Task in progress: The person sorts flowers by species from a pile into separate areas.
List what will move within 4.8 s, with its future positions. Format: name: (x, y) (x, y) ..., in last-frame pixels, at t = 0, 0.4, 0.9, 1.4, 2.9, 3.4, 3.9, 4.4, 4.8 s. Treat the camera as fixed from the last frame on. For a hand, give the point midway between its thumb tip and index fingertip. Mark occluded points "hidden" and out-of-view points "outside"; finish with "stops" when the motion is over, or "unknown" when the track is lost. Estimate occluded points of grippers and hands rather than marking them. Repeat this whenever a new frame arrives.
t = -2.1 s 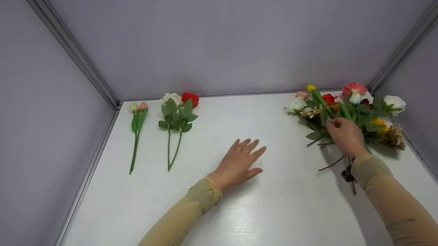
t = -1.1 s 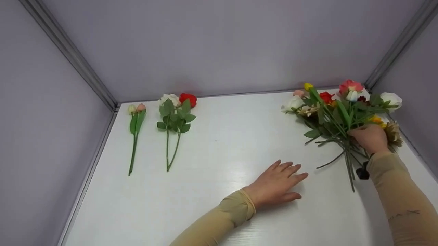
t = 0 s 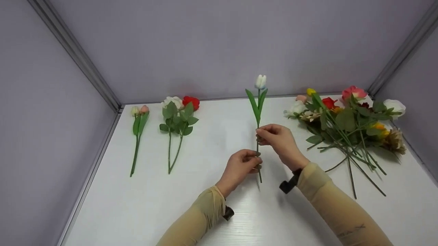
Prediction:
white and blue tulip: (259, 119) (246, 124) (247, 126) (242, 128) (137, 130) stops
left hand: (261, 156) (249, 162) (246, 158) (243, 158) (136, 147) (137, 146) (141, 133) (218, 139) (270, 179)
right hand: (258, 130) (245, 135) (245, 136) (241, 138) (200, 170) (202, 170) (218, 159) (283, 130) (333, 124)

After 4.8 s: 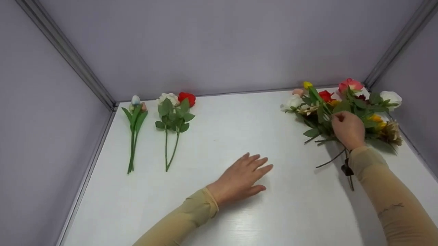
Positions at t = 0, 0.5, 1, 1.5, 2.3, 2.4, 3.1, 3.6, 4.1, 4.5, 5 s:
yellow tulip: (328, 113) (329, 115) (330, 112) (330, 104) (237, 129) (234, 130) (235, 130) (235, 132) (198, 129) (126, 130) (119, 134)
left hand: (268, 174) (301, 181) (305, 177) (297, 164) (242, 135) (239, 136) (237, 137) (237, 143) (199, 138) (132, 138) (124, 140)
right hand: (330, 117) (340, 126) (343, 126) (338, 116) (254, 154) (249, 156) (238, 170) (235, 171) (225, 169) (216, 170) (210, 175)

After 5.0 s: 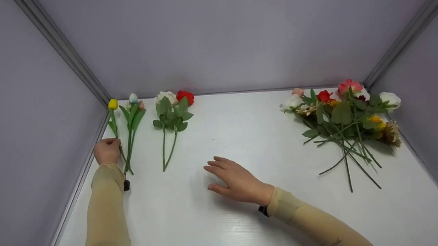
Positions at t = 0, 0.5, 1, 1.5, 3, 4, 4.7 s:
peach pink tulip: (324, 116) (324, 116) (324, 116) (324, 116) (327, 118) (338, 112) (243, 126)
left hand: (121, 139) (126, 137) (124, 134) (164, 113) (313, 181) (304, 166) (246, 132)
right hand: (208, 176) (208, 178) (211, 176) (248, 146) (337, 131) (345, 130) (254, 153)

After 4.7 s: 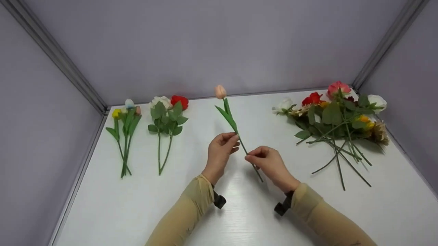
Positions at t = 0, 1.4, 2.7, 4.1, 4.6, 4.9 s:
peach pink tulip: (235, 128) (223, 132) (121, 134) (122, 133) (122, 138) (122, 138)
left hand: (239, 134) (226, 139) (124, 139) (127, 130) (206, 138) (249, 164)
right hand: (248, 155) (229, 178) (196, 172) (209, 166) (270, 131) (313, 121)

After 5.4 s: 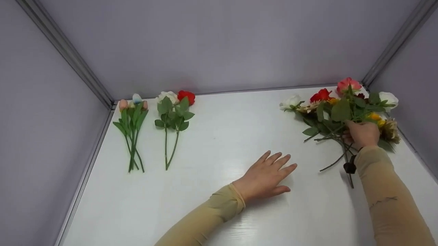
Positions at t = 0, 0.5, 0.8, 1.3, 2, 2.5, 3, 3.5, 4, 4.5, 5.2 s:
white rose: (363, 114) (363, 114) (363, 113) (358, 102) (275, 108) (264, 109) (266, 112) (263, 114) (231, 115) (167, 116) (170, 121)
right hand: (344, 124) (342, 122) (343, 123) (336, 116) (269, 129) (260, 132) (263, 126) (261, 127) (236, 131) (202, 145) (207, 150)

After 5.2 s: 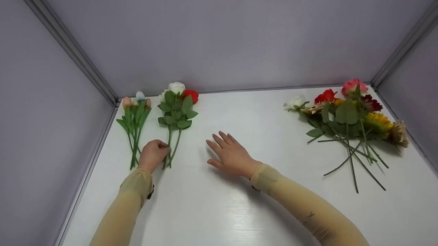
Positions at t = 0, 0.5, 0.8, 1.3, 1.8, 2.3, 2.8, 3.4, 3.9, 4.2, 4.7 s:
coral pink rose: (361, 119) (361, 119) (361, 119) (361, 119) (361, 120) (361, 119) (362, 118) (305, 112) (245, 121) (239, 122) (239, 124)
left hand: (170, 147) (183, 132) (228, 146) (290, 166) (316, 184) (315, 184) (312, 184) (279, 135) (249, 122) (242, 122) (239, 126)
right hand: (208, 150) (235, 136) (277, 122) (357, 120) (365, 133) (365, 133) (367, 131) (308, 125) (251, 143) (245, 154) (240, 169)

